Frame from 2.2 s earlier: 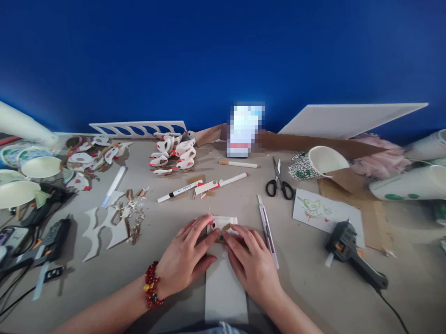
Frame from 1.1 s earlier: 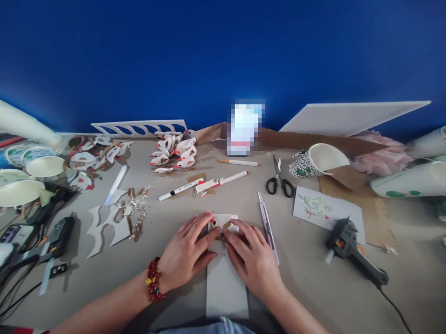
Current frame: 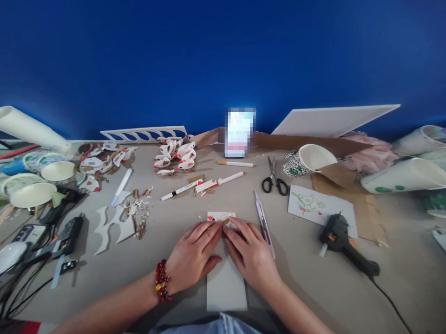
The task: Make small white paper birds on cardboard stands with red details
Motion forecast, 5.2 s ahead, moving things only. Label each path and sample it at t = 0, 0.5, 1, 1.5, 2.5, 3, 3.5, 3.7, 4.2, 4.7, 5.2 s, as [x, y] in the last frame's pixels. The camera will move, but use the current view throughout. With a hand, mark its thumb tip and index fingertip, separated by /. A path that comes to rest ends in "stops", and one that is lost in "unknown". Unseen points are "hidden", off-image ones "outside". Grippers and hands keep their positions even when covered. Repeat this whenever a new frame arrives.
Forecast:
lilac craft knife: [265, 226] [265, 226] [265, 226] [265, 226] [265, 226] [266, 228] [298, 223] [270, 200] [254, 208] [260, 215] [266, 220]
left hand: [220, 256]/[225, 230] [225, 258]/[226, 230] [228, 254]/[230, 229] [235, 266]/[229, 226] [234, 267]/[229, 226] stops
right hand: [231, 240]/[222, 229] [232, 241]/[223, 230] [232, 242]/[225, 232] [277, 215]/[269, 213] [291, 213]/[286, 215] [264, 217]/[261, 200] [273, 220]/[263, 212] [251, 208]/[247, 211] [237, 203]/[231, 200] [268, 204]/[252, 198] [177, 191]/[177, 193]

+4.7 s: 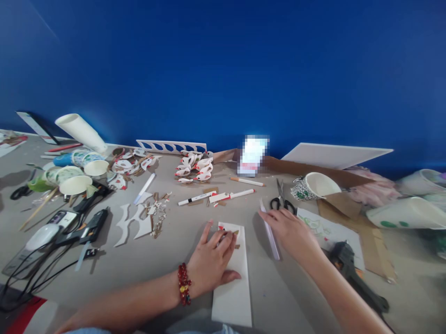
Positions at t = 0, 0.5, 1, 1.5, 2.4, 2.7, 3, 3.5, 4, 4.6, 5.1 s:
white marker with black tip: [197, 198] [194, 198] [215, 192] [270, 212] [271, 208] [272, 207] [274, 208] [274, 203] [295, 249] [241, 205] [240, 209]
small white marker cap: [183, 202] [184, 201] [206, 185] [260, 204] [262, 199] [264, 199] [265, 198] [269, 192] [273, 187] stops
right hand: [278, 222]/[262, 214] [196, 198]/[194, 200] [211, 192]/[211, 199] [266, 210]/[269, 219] [267, 206]/[270, 214] [269, 205]/[269, 214] [270, 203]/[271, 212] [269, 204]/[271, 201] [280, 226]/[276, 224] [231, 211]/[229, 216] [229, 213]/[229, 217]

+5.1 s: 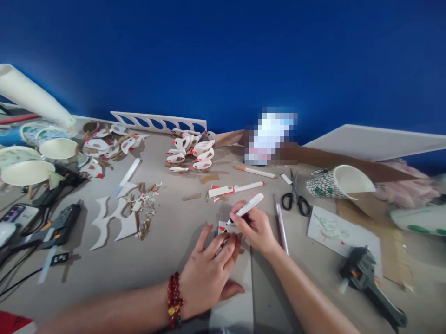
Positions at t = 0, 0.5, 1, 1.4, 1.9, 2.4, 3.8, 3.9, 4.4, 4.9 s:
lilac craft knife: [281, 226] [281, 226] [281, 226] [281, 226] [281, 226] [281, 226] [281, 226] [279, 231] [299, 232] [264, 203]
white marker with black tip: [245, 209] [256, 221] [286, 193] [291, 238] [296, 283] [281, 277] [247, 176] stops
small white marker cap: [286, 178] [286, 178] [285, 177] [265, 223] [236, 251] [236, 252] [264, 178] stops
left hand: [246, 290]/[242, 241] [246, 290]/[243, 242] [245, 289]/[245, 245] [244, 281]/[246, 240] [236, 260]/[240, 255] [237, 262]/[239, 256] [245, 283]/[245, 250] [246, 287]/[245, 248] [245, 290]/[240, 246] [245, 287]/[239, 244]
right hand: [232, 214]/[232, 218] [243, 216]/[235, 211] [297, 187]/[290, 178] [282, 237]/[277, 225] [271, 272]/[255, 259] [265, 272]/[255, 279] [282, 217]/[285, 207] [285, 225]/[282, 213] [279, 231]/[272, 227] [238, 215]/[236, 215]

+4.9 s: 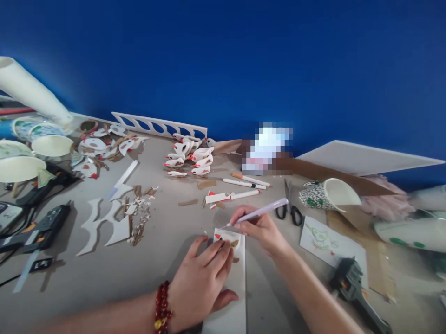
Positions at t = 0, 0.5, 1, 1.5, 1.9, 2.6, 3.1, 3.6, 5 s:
lilac craft knife: [259, 212] [256, 206] [251, 208] [249, 209] [250, 210] [254, 213] [257, 215] [261, 217] [279, 245]
right hand: [236, 223]/[233, 223] [233, 218]/[231, 221] [232, 218]/[233, 224] [232, 218]/[232, 223] [233, 220]/[232, 223] [235, 222]/[234, 225] [237, 223]/[235, 226] [239, 223]/[238, 226] [249, 236]/[244, 237]

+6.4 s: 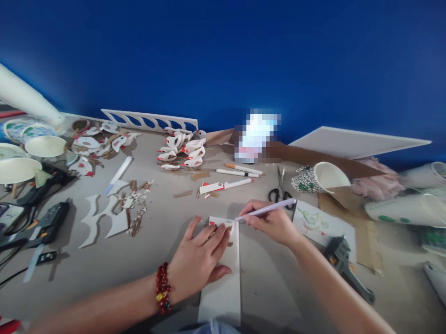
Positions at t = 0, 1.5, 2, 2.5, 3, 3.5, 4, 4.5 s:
lilac craft knife: [265, 210] [263, 207] [267, 205] [311, 230] [281, 274] [248, 280] [237, 281] [231, 284]
left hand: [232, 270]/[231, 234] [232, 271]/[231, 234] [232, 271]/[231, 235] [222, 253]/[233, 232] [205, 231]/[234, 210] [212, 221]/[234, 205] [213, 220]/[234, 209] [214, 222]/[233, 210]
right hand: [244, 216]/[242, 219] [242, 215]/[241, 217] [247, 214]/[246, 215] [275, 223]/[266, 220] [243, 251]/[236, 249] [224, 250]/[218, 247] [220, 249]/[213, 246] [218, 248]/[213, 247]

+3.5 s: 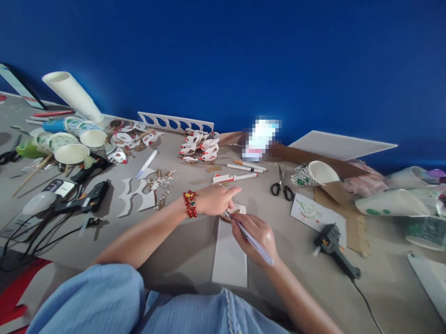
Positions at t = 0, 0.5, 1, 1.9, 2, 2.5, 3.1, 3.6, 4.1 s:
lilac craft knife: [255, 243] [246, 245] [240, 248] [253, 251] [254, 250] [257, 238] [250, 223] [292, 218] [277, 211]
left hand: [225, 202]/[243, 191] [226, 201]/[242, 194] [226, 203]/[242, 195] [226, 203]/[239, 199] [225, 203]/[239, 199] [228, 204]/[238, 201] [228, 203]/[234, 201] [226, 204]/[234, 209] [220, 216]/[237, 220]
right hand: [235, 222]/[231, 220] [232, 222]/[226, 221] [229, 222]/[225, 222] [235, 226]/[231, 226] [236, 225]/[231, 226] [237, 221]/[232, 222] [232, 217]/[230, 221] [260, 213]/[254, 213] [257, 215]/[254, 217]

